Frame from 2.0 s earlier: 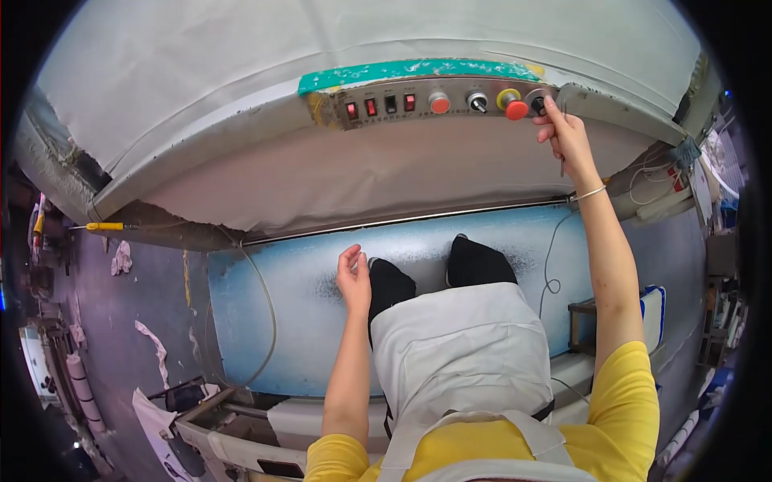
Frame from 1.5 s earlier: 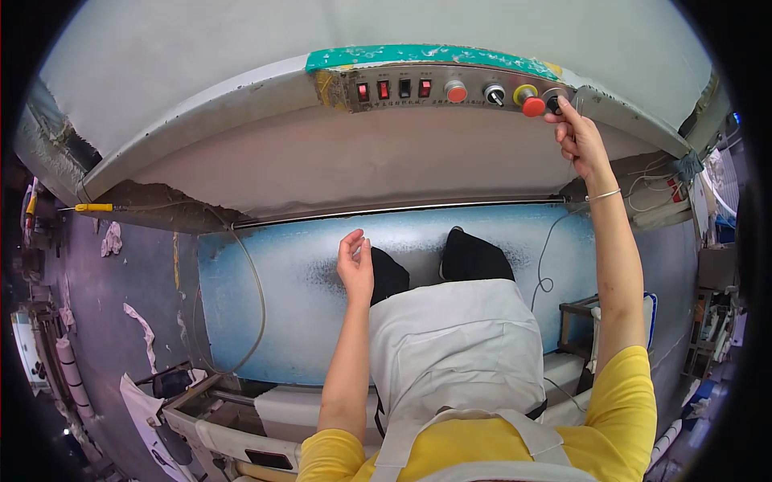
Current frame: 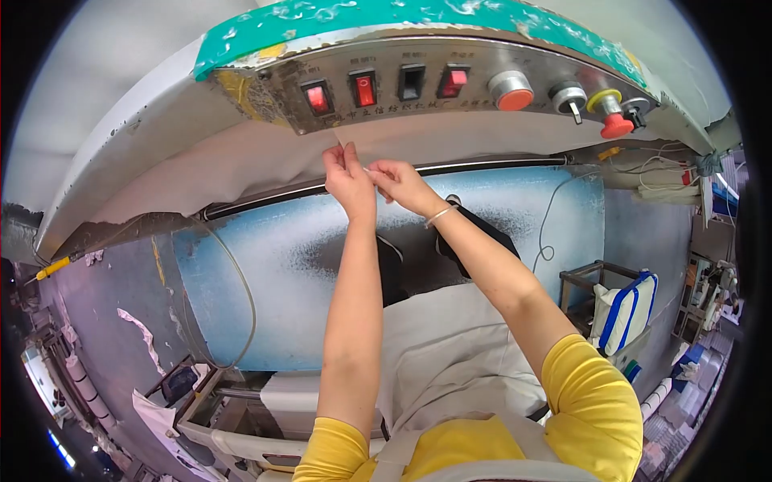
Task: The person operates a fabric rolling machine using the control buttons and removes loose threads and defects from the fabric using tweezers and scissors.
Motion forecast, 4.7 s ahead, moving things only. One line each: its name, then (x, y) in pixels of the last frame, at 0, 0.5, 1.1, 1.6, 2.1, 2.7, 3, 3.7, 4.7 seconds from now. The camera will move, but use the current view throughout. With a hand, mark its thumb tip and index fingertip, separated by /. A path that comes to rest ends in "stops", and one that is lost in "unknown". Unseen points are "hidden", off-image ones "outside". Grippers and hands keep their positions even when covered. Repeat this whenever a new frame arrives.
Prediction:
metal tweezers: (367, 170) (390, 188) (402, 186) (397, 200) (412, 232) (650, 141) (642, 138) (649, 146) (643, 133)
white fabric sheet: (356, 145) (370, 159) (374, 167) (374, 166) (367, 163) hidden hidden hidden hidden
black rotary knob: (635, 117) (635, 117) (635, 117) (635, 117) (635, 117) (630, 110) (628, 107) (629, 120) (626, 102)
left hand: (347, 144)/(342, 150) (350, 163)/(346, 174) (352, 182)/(353, 196) (351, 180)/(349, 197) (351, 184)/(349, 195) (334, 306)/(329, 304) (315, 302)/(306, 298) (213, 250)/(149, 240) (136, 110)/(102, 113)
right hand: (372, 175)/(365, 179) (397, 194)/(399, 185) (408, 188)/(411, 185) (407, 197)/(410, 194) (421, 229)/(425, 224) (640, 147)/(669, 137) (635, 136)/(658, 139) (646, 148)/(662, 151) (635, 135)/(651, 142)

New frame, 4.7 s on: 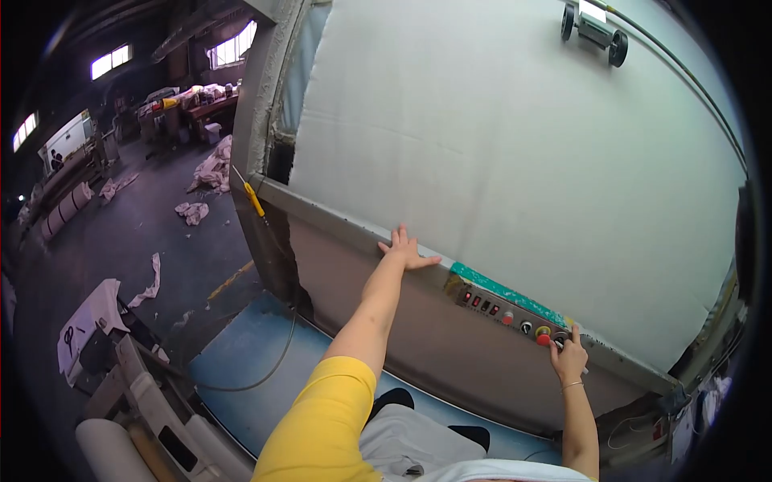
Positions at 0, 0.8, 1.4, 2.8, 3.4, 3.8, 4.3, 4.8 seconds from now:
left hand: (437, 260)/(409, 237) (435, 264)/(410, 238) (432, 264)/(417, 241) stops

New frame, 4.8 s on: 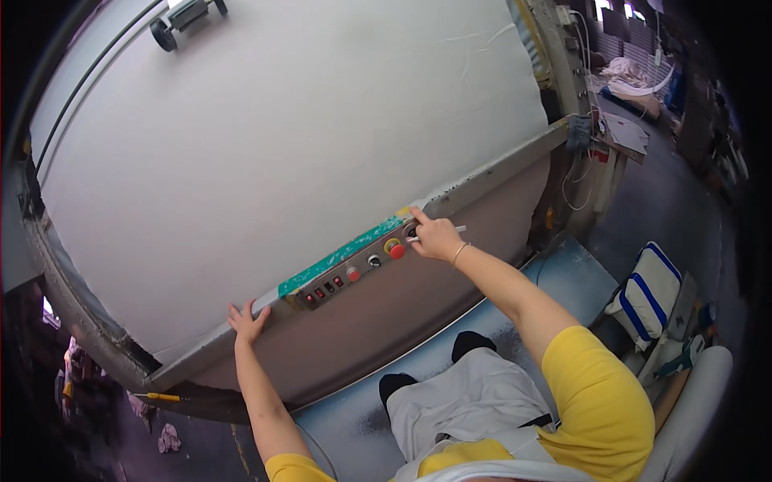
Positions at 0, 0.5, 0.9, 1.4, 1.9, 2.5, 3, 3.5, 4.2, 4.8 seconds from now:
metal tweezers: (415, 239) (416, 236) (411, 268) (406, 297) (400, 293) (404, 296) stops
white fabric sheet: (296, 151) (296, 151) (296, 151) (296, 151) (330, 229) (381, 301) stops
left hand: (268, 309)/(251, 299) (283, 327)/(250, 322) (370, 343)/(346, 339) (389, 305)/(374, 303) (387, 290)/(387, 292) (393, 299)/(396, 305) stops
right hand: (414, 244)/(427, 237) (413, 241)/(422, 233) (427, 270)/(435, 266) (392, 283)/(391, 288) (402, 296)/(396, 290) (411, 295)/(408, 293) stops

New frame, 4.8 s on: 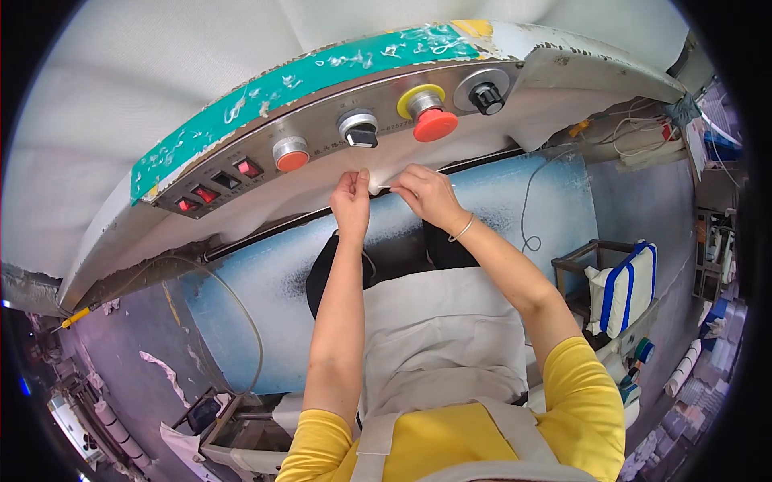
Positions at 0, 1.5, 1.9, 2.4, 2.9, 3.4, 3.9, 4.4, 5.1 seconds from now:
metal tweezers: (387, 187) (387, 181) (386, 185) (382, 196) (392, 210) (403, 225) (545, 155) (528, 122) (496, 110)
white fabric sheet: (344, 166) (352, 165) (349, 166) (346, 167) (369, 168) outside outside stops
left hand: (363, 169)/(366, 181) (362, 170)/(365, 182) (362, 172)/(365, 184) (362, 172)/(365, 183) (363, 178)/(364, 184) (363, 179)/(365, 189) (158, 261)/(146, 250) (119, 175)/(78, 178) (118, 178)/(88, 185)
right hand: (396, 188)/(399, 183) (396, 184)/(398, 181) (395, 187)/(398, 184) (396, 196)/(397, 195) (398, 197)/(398, 193) (407, 229)/(414, 219) (537, 155)/(570, 119) (484, 128)/(520, 110) (474, 113)/(507, 103)

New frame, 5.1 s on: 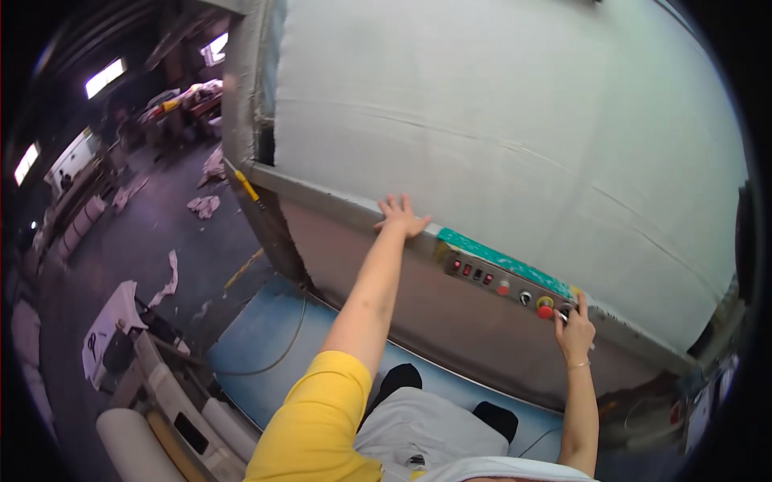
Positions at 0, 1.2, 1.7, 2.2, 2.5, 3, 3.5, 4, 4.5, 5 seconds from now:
metal tweezers: (563, 317) (565, 315) (550, 249) (367, 153) (369, 152) (375, 158) (498, 248) (573, 301) (551, 239) (558, 235)
right hand: (557, 314)/(568, 317) (561, 314)/(569, 325) (535, 251)/(550, 241) (374, 156)/(373, 153) (376, 155)/(375, 154) (379, 160)/(381, 160) (494, 255)/(502, 255) (567, 306)/(579, 296) (556, 245)/(559, 243) (558, 242)/(565, 242)

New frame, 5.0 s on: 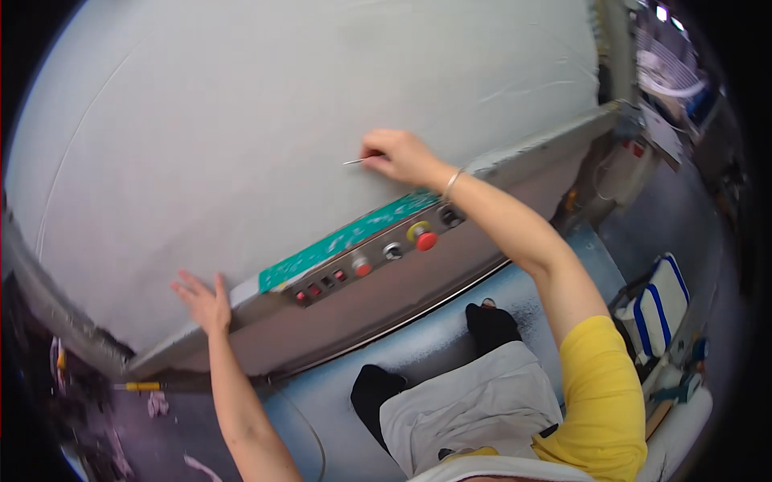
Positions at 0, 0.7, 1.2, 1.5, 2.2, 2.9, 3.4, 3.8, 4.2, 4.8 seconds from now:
metal tweezers: (358, 160) (473, 225) (462, 227) (461, 224) (454, 219) (454, 220) (457, 226) (458, 226) (457, 226) (452, 224)
left hand: (214, 277)/(176, 273) (218, 280)/(182, 289) (243, 306)/(196, 289) (245, 306)/(193, 289) (242, 313)/(188, 292) (247, 312)/(191, 289) (246, 309)/(193, 287) (245, 308)/(191, 285) (246, 307)/(191, 285) (246, 309)/(193, 291)
right hand: (365, 166)/(374, 158) (462, 234)/(470, 213) (458, 233)/(464, 213) (453, 227)/(459, 212) (455, 223)/(464, 212) (455, 226)/(463, 215) (455, 232)/(467, 220) (453, 231)/(467, 221) (455, 231)/(469, 221) (452, 228)/(461, 218)

